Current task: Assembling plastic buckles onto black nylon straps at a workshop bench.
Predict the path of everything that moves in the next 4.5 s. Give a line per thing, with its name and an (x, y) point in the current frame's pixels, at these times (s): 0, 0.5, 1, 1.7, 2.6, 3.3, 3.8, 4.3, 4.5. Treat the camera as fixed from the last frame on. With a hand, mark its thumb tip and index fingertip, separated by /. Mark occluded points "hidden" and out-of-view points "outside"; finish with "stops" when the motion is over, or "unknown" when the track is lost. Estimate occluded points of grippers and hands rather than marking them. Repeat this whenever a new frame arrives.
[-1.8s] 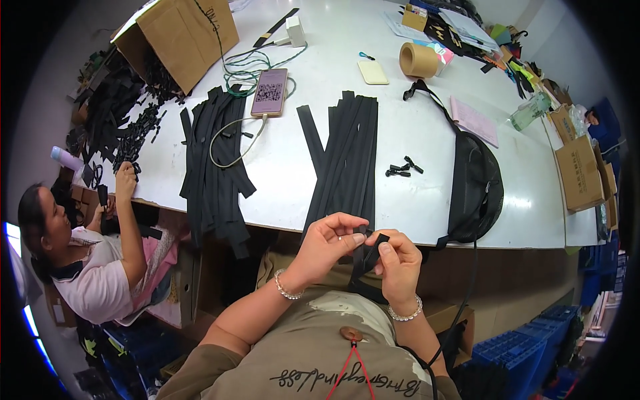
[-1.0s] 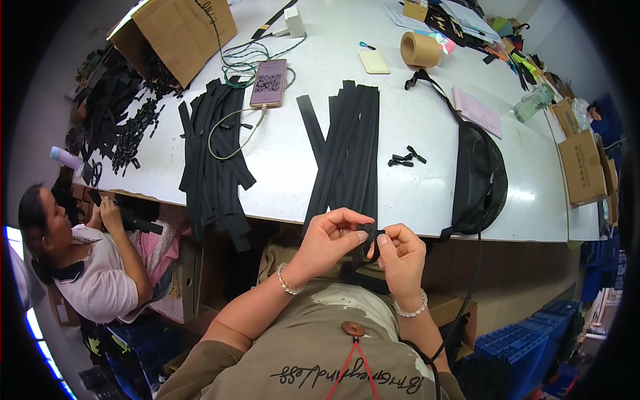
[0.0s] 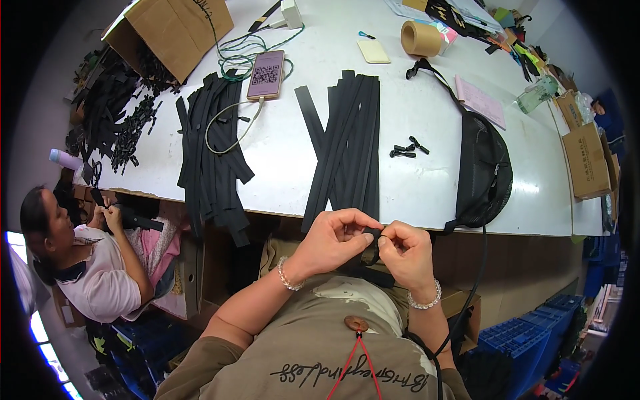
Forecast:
black zipper strap: (368, 257) (370, 257) (370, 255) (369, 263) (389, 256) (387, 255) (393, 258) (402, 257) (387, 253)
small black slider with pull: (370, 232) (370, 235) (373, 236) hidden (396, 235) (395, 234) (398, 236) (391, 231) (387, 228)
left hand: (369, 240)/(377, 231) (369, 240)/(377, 235) (373, 244)/(379, 229) (373, 246)/(377, 242) (391, 239)/(390, 241) (389, 236)/(389, 236) (395, 243)/(397, 241) (400, 246)/(409, 236) (392, 232)/(401, 224)
right hand: (381, 241)/(386, 247) (380, 236)/(381, 244) (386, 241)/(384, 242) (384, 242)/(384, 248) (403, 240)/(400, 244) (401, 235)/(398, 240) (405, 240)/(404, 241) (413, 247)/(412, 237) (392, 241)/(384, 224)

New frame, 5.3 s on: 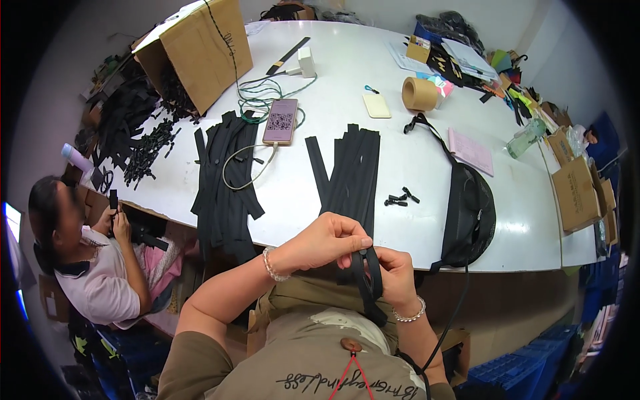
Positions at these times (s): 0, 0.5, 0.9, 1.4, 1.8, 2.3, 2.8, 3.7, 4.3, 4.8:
black zipper strap: (368, 282) (348, 309) (358, 270) (355, 270) (341, 270) (341, 269) (343, 268) (347, 244) (346, 238) (213, 198)
small black slider with pull: (364, 253) (348, 309) (355, 270) (356, 263) (341, 275) (340, 276) hidden hidden hidden hidden
left hand: (370, 243)/(367, 254) (365, 256)/(360, 268) (355, 239)/(360, 249) (360, 233)/(363, 241) (345, 221)/(352, 229) (348, 230)/(357, 233) (353, 256)/(358, 253) (349, 230)/(357, 242) (343, 227)/(347, 239) (197, 159)/(204, 157)
right hand: (364, 263)/(360, 267) (353, 313)/(352, 311) (362, 284)/(358, 285) (362, 272)/(358, 271) (346, 282)/(344, 279) (347, 281)/(344, 278) (351, 271)/(351, 269) (354, 265)/(357, 261) (363, 258)/(361, 261) (411, 223)/(406, 226)

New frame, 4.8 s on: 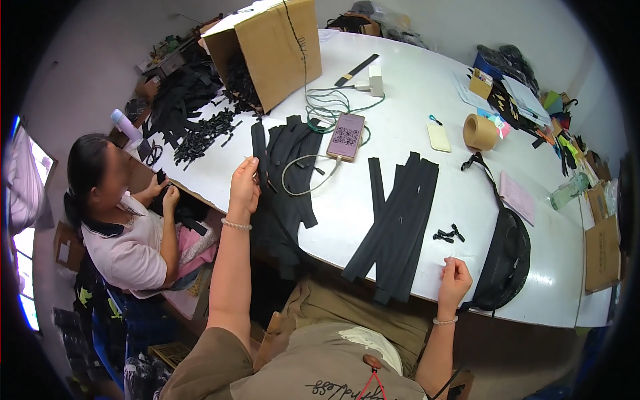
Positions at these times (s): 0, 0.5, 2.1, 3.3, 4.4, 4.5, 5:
black zipper strap: hidden hidden hidden hidden (412, 235) (419, 247) (432, 247)
left hand: (258, 156)/(266, 156) (262, 153)/(266, 151) (274, 206)/(268, 189) (359, 252)/(368, 246) (399, 297)/(411, 287) (410, 338)/(418, 326) outside
right hand: (452, 261)/(447, 263) (452, 263)/(448, 264) (479, 335)/(460, 330) unknown

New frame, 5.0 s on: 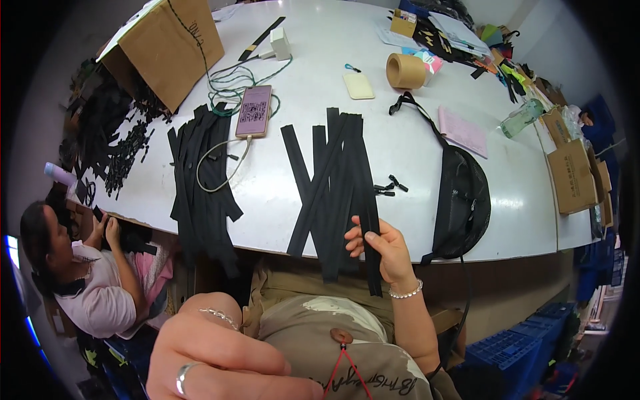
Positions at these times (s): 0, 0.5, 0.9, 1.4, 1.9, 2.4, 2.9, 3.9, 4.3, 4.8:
black zipper strap: (368, 208) (342, 231) (346, 232) (312, 228) (331, 292) (357, 277) (365, 282) (370, 291) stops
small black slider with pull: (398, 183) (398, 183) (398, 183) (398, 183) (398, 183) (398, 183) (398, 183) (401, 162) (370, 202) (362, 232)
left hand: outside (342, 208)/(351, 193) (352, 216)/(361, 205) (242, 182)/(246, 171) (307, 284)/(315, 268) (358, 262)/(359, 254) (365, 251)/(369, 252) (400, 167)/(397, 167) (364, 193)/(373, 200) (367, 241)/(365, 226)
right hand: (369, 233)/(355, 220) (357, 274)/(343, 268) (355, 281)/(342, 276) (388, 270)/(385, 267) (373, 283)/(372, 279) (365, 267)/(368, 278) (377, 258)/(372, 268) (388, 254)/(391, 241) (394, 248)/(393, 240) (384, 245)/(383, 243)

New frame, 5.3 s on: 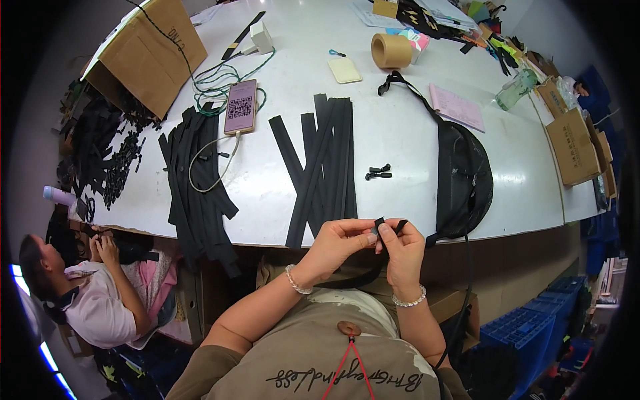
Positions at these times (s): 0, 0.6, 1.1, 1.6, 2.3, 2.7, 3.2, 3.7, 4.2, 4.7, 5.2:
black zipper strap: (374, 274) (372, 281) (373, 282) (372, 286) (372, 289) (371, 288) (369, 287) (368, 285) (367, 285) (366, 284) (367, 274)
left hand: (375, 239)/(381, 227) (363, 233)/(369, 222) (362, 238)/(370, 228) (361, 237)/(367, 229) (362, 244)/(371, 234) (361, 243)/(371, 234) (361, 240)/(368, 229) (361, 241)/(369, 231) (362, 243)/(370, 232) (361, 248)/(371, 236) (359, 232)/(373, 232)
right hand: (383, 227)/(383, 226) (373, 240)/(369, 239) (378, 239)/(376, 242) (374, 246)/(371, 251) (377, 247)/(376, 256) (377, 247)/(375, 257) (375, 246)/(368, 256) (376, 246)/(368, 255) (377, 247)/(370, 256) (378, 247)/(371, 258) (375, 243)/(367, 251)

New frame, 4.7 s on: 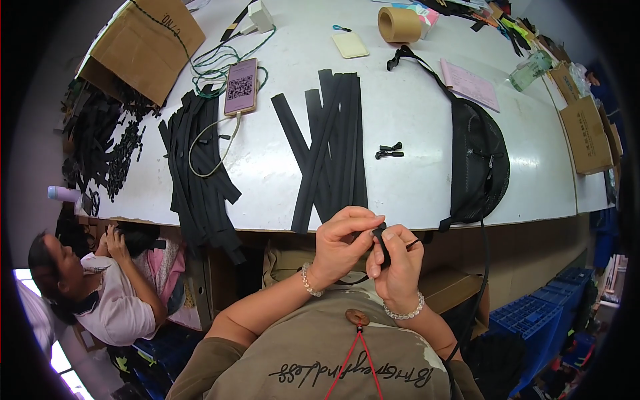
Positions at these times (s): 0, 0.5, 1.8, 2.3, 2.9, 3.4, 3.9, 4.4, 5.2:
black zipper strap: (376, 272) (377, 261) (378, 271) (377, 272) (376, 272) (372, 247) (372, 247) (372, 250) (371, 254)
left hand: (371, 232)/(381, 220) (368, 215)/(384, 215) (369, 227)/(379, 216) (370, 233)/(380, 219) (370, 233)/(379, 223) (371, 225)/(383, 212) (371, 224)/(378, 214) (370, 229)/(377, 215) (374, 239)/(369, 234)
right hand: (388, 232)/(382, 244) (385, 227)/(377, 236) (387, 231)/(380, 247) (387, 233)/(379, 247) (386, 234)/(378, 249) (381, 226)/(373, 231) (384, 226)/(379, 217) (376, 230)/(371, 226) (389, 231)/(388, 221)

